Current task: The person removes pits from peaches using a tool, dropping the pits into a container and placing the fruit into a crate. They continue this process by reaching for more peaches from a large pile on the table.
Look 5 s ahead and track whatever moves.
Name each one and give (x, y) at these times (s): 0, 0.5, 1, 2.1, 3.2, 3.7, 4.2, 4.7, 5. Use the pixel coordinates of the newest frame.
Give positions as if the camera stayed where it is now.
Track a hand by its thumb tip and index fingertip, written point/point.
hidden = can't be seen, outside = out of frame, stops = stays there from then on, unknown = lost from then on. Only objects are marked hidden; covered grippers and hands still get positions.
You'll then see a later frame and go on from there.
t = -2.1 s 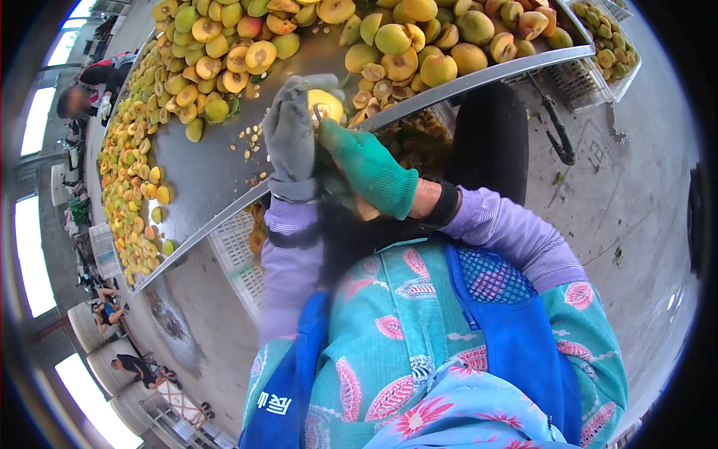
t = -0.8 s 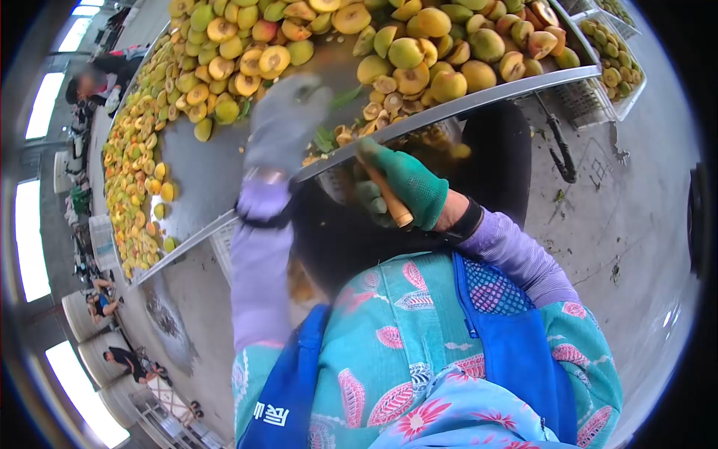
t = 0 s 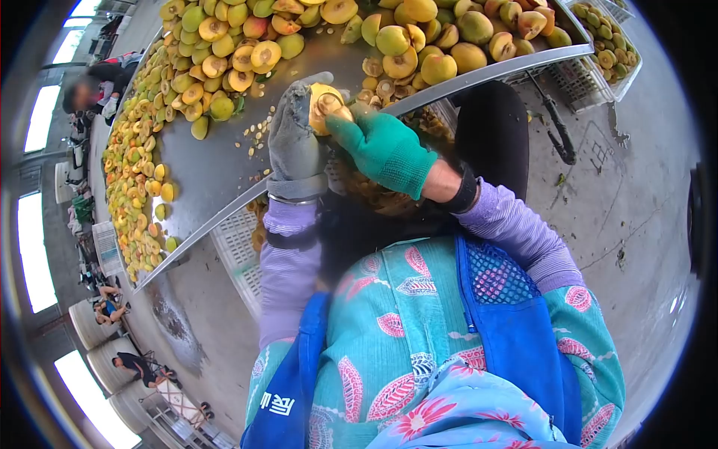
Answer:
wooden-handled pitting tool: (361, 140) (364, 164) (363, 167) hidden hidden hidden hidden (327, 183) (332, 184)
yellow peach half: (326, 109) (336, 110) (341, 110) hidden hidden hidden hidden hidden hidden
heap of peach halves: (451, 36) (451, 36) (451, 36) (493, 21) (349, 70) (317, 91) stops
yellow peach half: hidden hidden hidden hidden hidden hidden (250, 135) (281, 162) (290, 156)
left hand: (309, 92)/(326, 82) (303, 87)/(325, 84) (326, 73)/(351, 88) outside outside (255, 147)/(243, 140) (260, 134)/(249, 121) (235, 162)/(267, 132) (262, 154)/(278, 132)
right hand: (330, 121)/(347, 125) (329, 131)/(328, 145) (335, 119)/(331, 158) outside/(556, 6) (368, 26)/(369, 42) outside/(484, 1) outside (301, 178)/(325, 165) (303, 184)/(319, 171)

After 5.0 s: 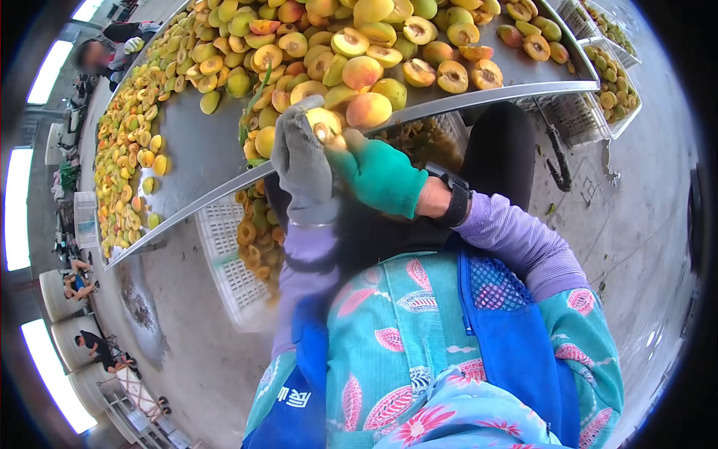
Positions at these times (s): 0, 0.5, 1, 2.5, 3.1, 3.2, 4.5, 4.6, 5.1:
wooden-handled pitting tool: (357, 166) (373, 184) (357, 187) (385, 184) (379, 184) (359, 167) (372, 176) (374, 167) (372, 178)
yellow peach half: (323, 127) (357, 118) (369, 114) (336, 125) hidden hidden hidden hidden hidden
yellow peach half: hidden hidden hidden hidden (259, 142) (253, 135) (348, 128) (346, 138) (358, 125)
left hand: (296, 117)/(314, 102) (337, 95)/(348, 91) (363, 104)/(356, 109) (294, 106)/(328, 102) (260, 126)/(255, 121) (257, 131)/(258, 117) (327, 112)/(330, 110) (331, 113)/(337, 111) (348, 97)/(373, 115)
right hand: (329, 159)/(343, 152) (354, 134)/(346, 164) (341, 137)/(324, 169) (369, 136)/(368, 173) (354, 139)/(356, 163) (333, 141)/(339, 161) (346, 145)/(344, 156) (348, 145)/(342, 158) (358, 134)/(348, 167)

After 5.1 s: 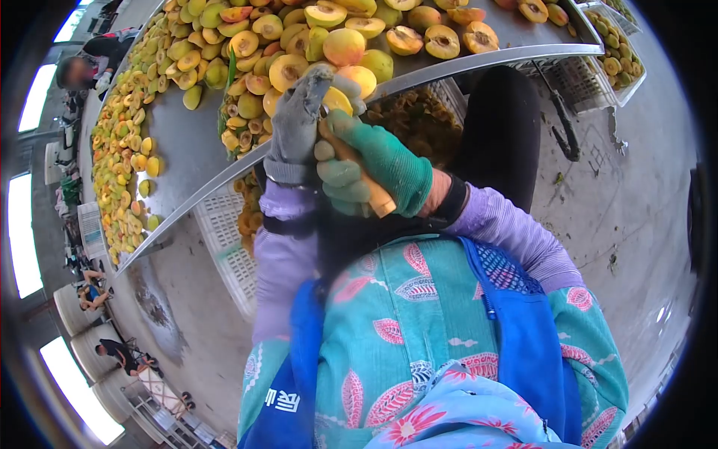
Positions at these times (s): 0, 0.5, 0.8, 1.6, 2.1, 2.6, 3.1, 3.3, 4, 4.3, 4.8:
wooden-handled pitting tool: (353, 161) (351, 174) (352, 170) (342, 89) (344, 146) (339, 176) (338, 155) (339, 150) (390, 173) (372, 150) (334, 132)
yellow peach half: (334, 103) (229, 192) hidden hidden hidden hidden hidden hidden hidden hidden hidden
yellow peach half: (275, 101) (275, 101) (277, 101) (291, 106) (303, 123) (320, 116) (322, 93) (319, 92) (248, 203) hidden hidden
yellow peach half: (288, 72) (288, 72) (288, 72) (288, 72) (288, 72) (288, 72) (288, 72) (288, 72) (288, 72) (285, 79) (297, 101)
left hand: (319, 74)/(351, 90) (216, 175)/(232, 165) (281, 115)/(262, 104) (287, 113)/(276, 91) (269, 102)/(273, 92) (297, 90)/(305, 89) (297, 62)/(312, 67) (301, 63)/(317, 69) (229, 158)/(208, 153) (288, 85)/(272, 72) (261, 90)/(289, 81)
right hand: (333, 113)/(324, 152) (333, 132)/(332, 165) (330, 134)/(336, 160) (310, 79)/(323, 90) (313, 133)/(327, 140) (314, 128)/(314, 157) (312, 105)/(311, 142) (311, 99)/(312, 140) (377, 135)/(372, 153) (345, 107)/(348, 135) (303, 124)/(324, 126)

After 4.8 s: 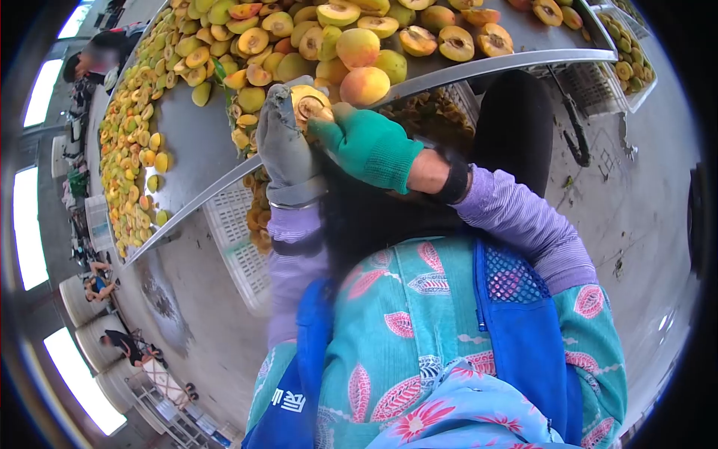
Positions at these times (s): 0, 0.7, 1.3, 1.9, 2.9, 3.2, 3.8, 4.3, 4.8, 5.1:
wooden-handled pitting tool: (346, 135) (358, 148) (369, 169) (351, 203) (347, 140) (344, 149) (353, 147) (344, 148) (383, 142) (362, 124)
yellow peach half: (310, 108) (334, 126) (358, 116) (299, 148) hidden hidden hidden hidden hidden hidden
yellow peach half: hidden hidden hidden hidden (299, 112) (311, 113) (329, 82) (307, 98) hidden hidden
left hand: (272, 92)/(300, 82) (318, 102)/(317, 90) (321, 80)/(332, 76) (260, 119)/(296, 113) (271, 95)/(302, 82) (272, 89)/(299, 80) (317, 62)/(338, 70) (264, 90)/(305, 81) (298, 74)/(290, 56) (262, 71)/(280, 57)
right hand: (315, 127)/(336, 129) (325, 128)/(331, 144) (340, 117)/(338, 155) (316, 171)/(334, 210) (312, 135)/(329, 128) (311, 132)/(332, 137) (327, 103)/(327, 138) (319, 110)/(323, 148) (364, 103)/(361, 139) (331, 104)/(343, 119)

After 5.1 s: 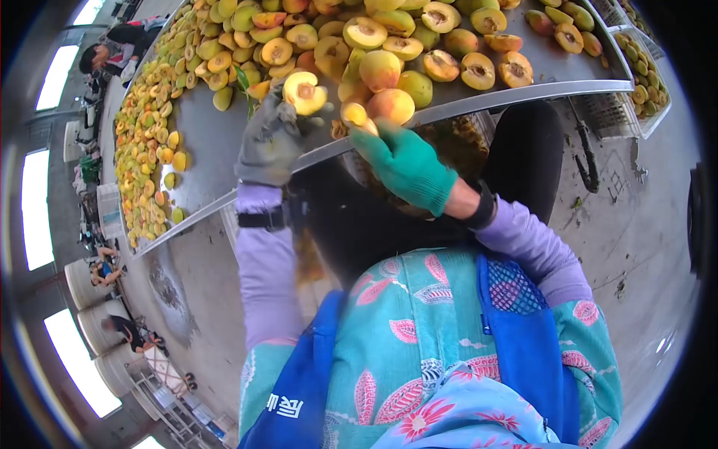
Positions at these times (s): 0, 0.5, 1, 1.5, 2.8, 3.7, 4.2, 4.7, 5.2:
wooden-handled pitting tool: (385, 155) (368, 149) (362, 166) (365, 177) (346, 146) (368, 182) (381, 196) (348, 160) (363, 158)
yellow peach half: (304, 93) (337, 111) (342, 104) (349, 114) hidden hidden hidden hidden hidden
yellow peach half: hidden hidden hidden hidden (302, 115) (349, 126) hidden hidden hidden
yellow peach half: (273, 111) (273, 111) (273, 111) (273, 111) (273, 111) (273, 111) (274, 100) (307, 125) (333, 125)
left hand: (290, 95)/(307, 78) (306, 92)/(321, 82) (315, 83)/(331, 81) (329, 90)/(346, 95) (295, 116)/(291, 87) (328, 93)/(353, 102) (281, 104)/(266, 105) (273, 118)/(299, 100) (324, 107)/(321, 98)
right hand: (357, 135)/(367, 147) (335, 129)/(351, 140) (340, 121)/(337, 149) (346, 127)/(341, 165) (321, 139)/(338, 143) (349, 135)/(348, 176) (363, 157)/(362, 190) (317, 146)/(333, 152) (336, 139)/(344, 146)

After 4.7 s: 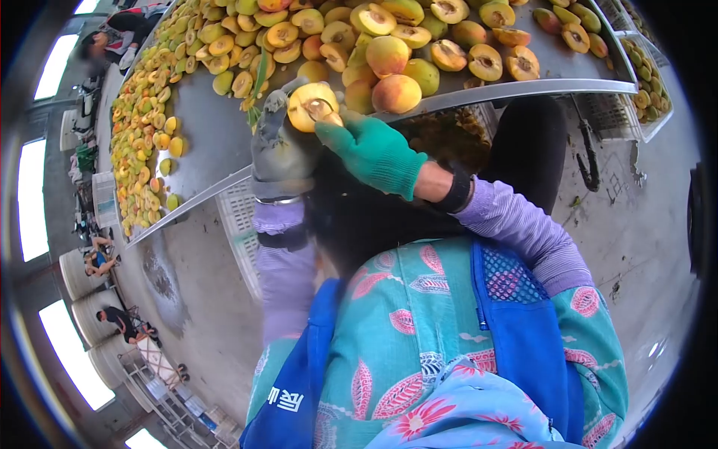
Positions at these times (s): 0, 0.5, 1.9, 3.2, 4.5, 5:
wooden-handled pitting tool: (353, 144) (368, 142) (377, 158) (377, 155) (372, 130) (371, 150)
yellow peach half: (312, 107) (340, 107) (372, 98) (367, 99) hidden hidden
yellow peach half: (312, 73) (312, 73) hidden hidden (337, 95) (349, 99)
left hand: (277, 97)/(304, 80) (331, 87)/(327, 80) (357, 68)/(372, 73) (338, 79)/(366, 89) (308, 72)/(331, 62) (333, 64)/(358, 72)
right hand: (322, 126)/(337, 135) (342, 120)/(348, 130) (361, 105)/(351, 144) (355, 108)/(352, 142) (343, 116)/(353, 120) (345, 111)/(346, 139)

